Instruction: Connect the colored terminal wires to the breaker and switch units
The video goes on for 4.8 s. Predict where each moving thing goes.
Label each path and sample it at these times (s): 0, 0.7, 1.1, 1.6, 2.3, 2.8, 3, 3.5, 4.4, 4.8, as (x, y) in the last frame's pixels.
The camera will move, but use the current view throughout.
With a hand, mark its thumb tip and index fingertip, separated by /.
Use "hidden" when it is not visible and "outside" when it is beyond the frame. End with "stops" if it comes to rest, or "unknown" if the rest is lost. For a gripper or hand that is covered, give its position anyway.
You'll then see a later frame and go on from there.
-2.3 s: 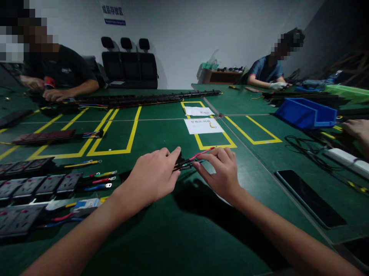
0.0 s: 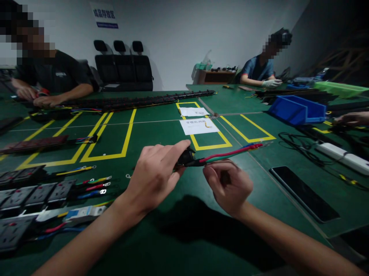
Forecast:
black socket module with colored wires: (183, 159) (176, 167) (176, 169) (174, 170) (174, 171) (173, 170) (173, 169) (174, 171) (174, 155) (187, 170)
left hand: (179, 164)/(188, 144) (179, 174)/(183, 157) (177, 176)/(183, 163) (177, 178)/(182, 164) (176, 180)/(181, 165) (178, 178)/(180, 163) (178, 178)/(180, 163) (178, 179)/(180, 169) (169, 157)/(170, 151) (181, 171)/(187, 171)
right hand: (206, 168)/(208, 171) (201, 164)/(200, 164) (197, 168)/(195, 169) (196, 169)/(194, 170) (195, 172)/(191, 175) (196, 167)/(193, 169) (196, 166)/(193, 168) (193, 169)/(191, 173) (198, 180)/(202, 172) (195, 188)/(194, 183)

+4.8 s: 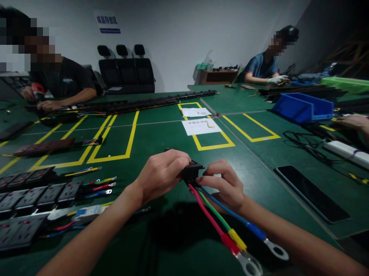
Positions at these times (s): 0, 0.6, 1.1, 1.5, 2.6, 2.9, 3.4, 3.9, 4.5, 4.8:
black socket module with colored wires: (190, 169) (193, 170) (189, 167) (144, 155) (138, 174) (142, 172) (141, 172) (137, 173) stops
left hand: (184, 171)/(189, 170) (186, 172)/(190, 172) (185, 168)/(186, 169) (158, 152)/(164, 152) (175, 180)/(166, 159) (178, 173)/(173, 159) (178, 171)/(173, 161) (162, 160)/(161, 161) stops
right hand: (198, 188)/(196, 183) (199, 186)/(195, 185) (198, 182)/(191, 176) (204, 150)/(198, 151) (187, 169)/(188, 163) (192, 162)/(191, 159) (199, 159)/(195, 160) (196, 161)/(193, 163) (198, 162)/(192, 161) (199, 162)/(193, 160)

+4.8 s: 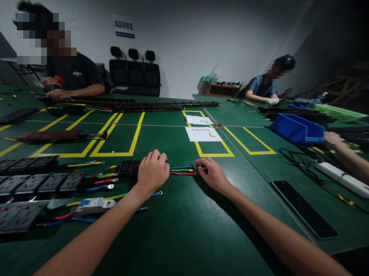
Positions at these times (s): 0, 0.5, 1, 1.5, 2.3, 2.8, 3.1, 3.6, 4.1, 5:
right hand: (200, 167)/(194, 165) (194, 177)/(192, 176) (189, 181)/(183, 178) (182, 176)/(175, 175) (185, 176)/(177, 176) (185, 174)/(173, 177) (186, 175)/(175, 175) (187, 174)/(173, 176) (187, 177)/(172, 180) (183, 178)/(180, 178)

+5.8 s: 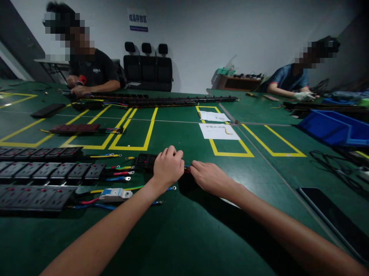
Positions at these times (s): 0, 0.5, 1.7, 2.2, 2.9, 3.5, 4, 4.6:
right hand: (194, 173)/(192, 174) (193, 174)/(192, 175) (195, 173)/(194, 175) (210, 175)/(204, 175) (214, 176)/(211, 176) (215, 173)/(212, 178) (218, 162)/(214, 164) (208, 171)/(208, 171)

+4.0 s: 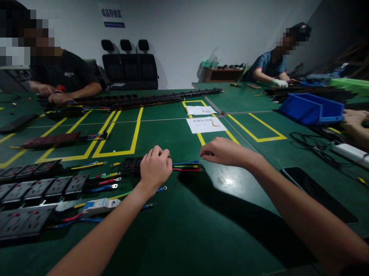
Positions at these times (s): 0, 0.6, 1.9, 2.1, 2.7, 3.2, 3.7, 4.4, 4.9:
black socket module with colored wires: (142, 166) (141, 166) (147, 167) (146, 168) (151, 169) stops
left hand: (166, 157)/(168, 159) (166, 157)/(167, 159) (183, 167)/(183, 164) (183, 168)/(182, 166) (182, 172)/(178, 170) (182, 172)/(179, 169) (182, 172)/(180, 169) stops
right hand: (205, 157)/(202, 160) (197, 166)/(196, 167) (200, 144)/(202, 145) (200, 145)/(203, 146) (191, 156)/(196, 157) (193, 156)/(196, 158) stops

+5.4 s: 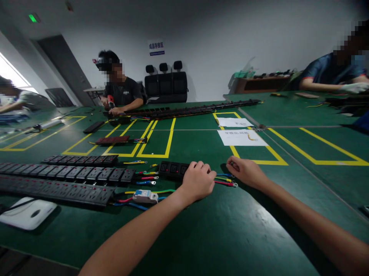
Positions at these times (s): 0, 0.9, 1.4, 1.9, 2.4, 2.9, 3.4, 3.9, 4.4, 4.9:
right hand: (228, 166)/(229, 168) (229, 164)/(228, 166) (233, 184)/(233, 185) (229, 183)/(232, 185) (229, 181)/(235, 186) (235, 158)/(237, 164) (234, 159)/(234, 162) stops

